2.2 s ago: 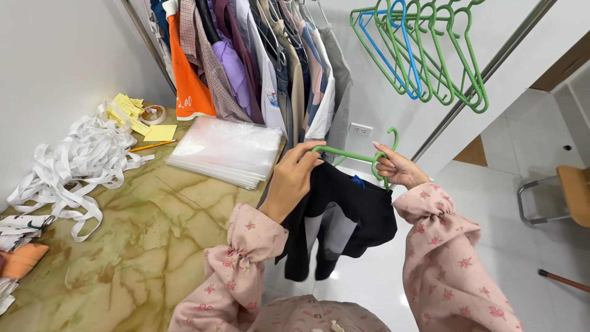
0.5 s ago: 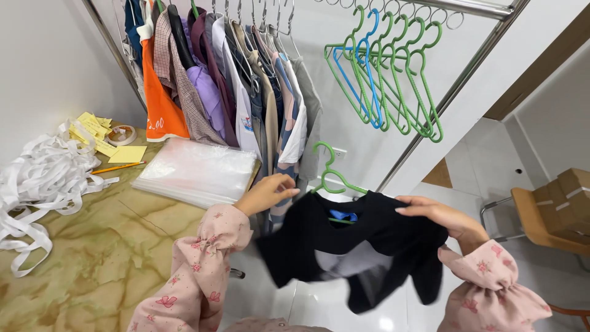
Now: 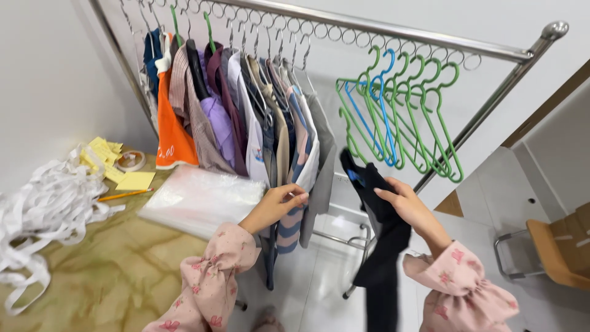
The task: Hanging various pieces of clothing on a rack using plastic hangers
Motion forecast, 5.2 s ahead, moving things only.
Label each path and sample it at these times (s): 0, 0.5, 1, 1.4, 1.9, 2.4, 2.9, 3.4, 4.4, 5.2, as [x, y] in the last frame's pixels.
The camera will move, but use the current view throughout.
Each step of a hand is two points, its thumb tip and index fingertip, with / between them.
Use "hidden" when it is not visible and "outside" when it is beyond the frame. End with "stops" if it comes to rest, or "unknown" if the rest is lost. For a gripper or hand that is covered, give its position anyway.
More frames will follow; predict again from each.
black shirt with grey panel: [385, 226] [344, 139] [345, 156] [353, 162] [356, 165] [342, 149] stops
green plastic hanger: [353, 148] [332, 66] [321, 74] stops
pink shirt: hidden hidden hidden hidden hidden outside outside outside outside [44, 240]
left hand: [307, 195]/[308, 198] [284, 143]/[289, 148] [282, 140]/[288, 147] [301, 171]/[305, 179] [293, 197]/[298, 203] [162, 227]/[173, 231] outside outside outside [84, 284]/[85, 281]
right hand: [378, 189]/[374, 183] [342, 115]/[343, 106] [345, 142]/[347, 137] [369, 196]/[375, 190] [402, 208]/[403, 206] [277, 206]/[273, 200] [48, 264]/[42, 261] outside [42, 286]/[38, 282] [120, 205]/[113, 215]

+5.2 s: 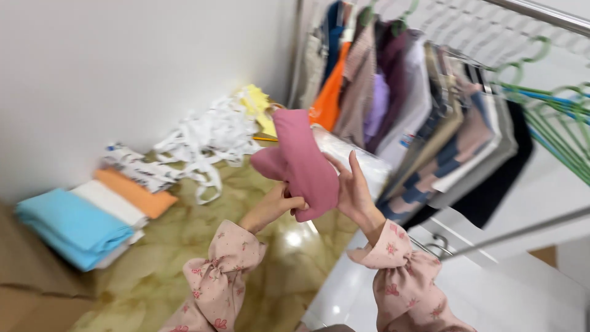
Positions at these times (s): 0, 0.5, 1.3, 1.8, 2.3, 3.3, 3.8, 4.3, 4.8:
pink shirt: [300, 164] [453, 198] [481, 228] [527, 235] [512, 227] [488, 271] [499, 261] [498, 228] [496, 257]
left hand: [306, 205]/[302, 203] [427, 239]/[435, 215] [421, 213]/[377, 189] [505, 270]/[470, 213] [463, 224]/[469, 235] [474, 229]/[456, 220] [454, 215]/[458, 223] [499, 247]/[494, 250] [476, 236]/[472, 244]
right hand: [349, 155]/[319, 159] [457, 194]/[438, 197] [516, 218]/[504, 211] [529, 220]/[509, 217] [510, 232]/[520, 212] [505, 237]/[487, 237] [538, 239]/[516, 233] [486, 237]/[494, 226] [523, 236]/[503, 235]

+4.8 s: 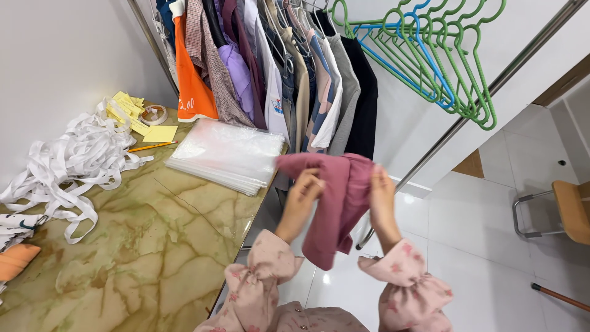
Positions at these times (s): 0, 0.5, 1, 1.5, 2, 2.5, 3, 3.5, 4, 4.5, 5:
pink shirt: [336, 198] [339, 206] [342, 209] [348, 193] [354, 199] [360, 204] [359, 206] [315, 214] [341, 235] [365, 232] [349, 202]
left hand: [321, 183]/[320, 192] [328, 203]/[322, 183] [321, 175]/[328, 166] [315, 167]/[298, 163] [302, 174]/[301, 174] [304, 176]/[289, 171] [284, 170]/[285, 167] [331, 170]/[329, 184] [333, 198]/[327, 183] [344, 192]/[350, 183] [354, 216]/[361, 186]
right hand: [377, 167]/[365, 172] [354, 180]/[343, 183] [392, 173]/[377, 174] [419, 169]/[402, 159] [424, 179]/[408, 167] [446, 173]/[427, 163] [459, 188]/[441, 179] [351, 209]/[361, 177] [362, 196]/[347, 190] [364, 215]/[361, 188] [406, 187]/[398, 186]

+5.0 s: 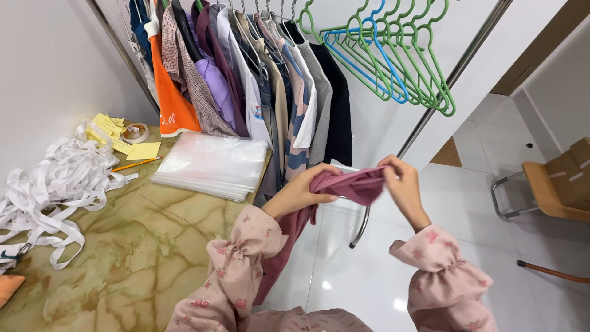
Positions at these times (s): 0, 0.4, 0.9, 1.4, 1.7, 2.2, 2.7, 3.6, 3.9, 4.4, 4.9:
pink shirt: [332, 189] [340, 214] [338, 216] [335, 202] [342, 192] [343, 175] [320, 150] [338, 177] [305, 197] [291, 203] [320, 196]
green plastic hanger: hidden hidden hidden hidden hidden [359, 42] [360, 35] [392, 90] [401, 130] [356, 135] [339, 164]
left hand: [337, 200]/[340, 172] [318, 182]/[321, 175] [326, 169]/[314, 180] [284, 166]/[279, 163] [280, 142]/[281, 139] [295, 126]/[295, 135] [295, 87]/[296, 93] [304, 123]/[305, 129] [315, 149]/[315, 156] [314, 154]/[322, 161] [257, 156]/[250, 149]
right hand: [383, 170]/[375, 170] [376, 185]/[365, 188] [361, 198]/[360, 188] [394, 175]/[393, 166] [398, 175]/[400, 166] [405, 138]/[396, 149] [376, 91]/[382, 82] [385, 133]/[386, 142] [409, 149]/[389, 152] [371, 155]/[355, 179] [354, 170]/[367, 190]

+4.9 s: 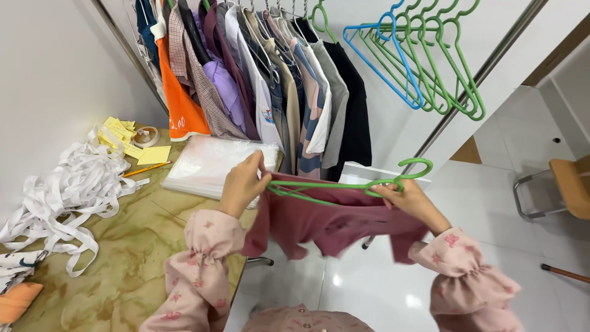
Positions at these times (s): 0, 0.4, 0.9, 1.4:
pink shirt: [336, 219] [365, 229] [383, 241] [378, 245]
green plastic hanger: [360, 192] [389, 200] [420, 197] [407, 210]
left hand: [268, 175]/[260, 168] [296, 178]/[284, 184] [338, 206]/[329, 181] [344, 202]/[338, 196]
right hand: [373, 190]/[388, 211] [393, 198]/[413, 212] [434, 183]/[444, 214] [419, 198]/[427, 219]

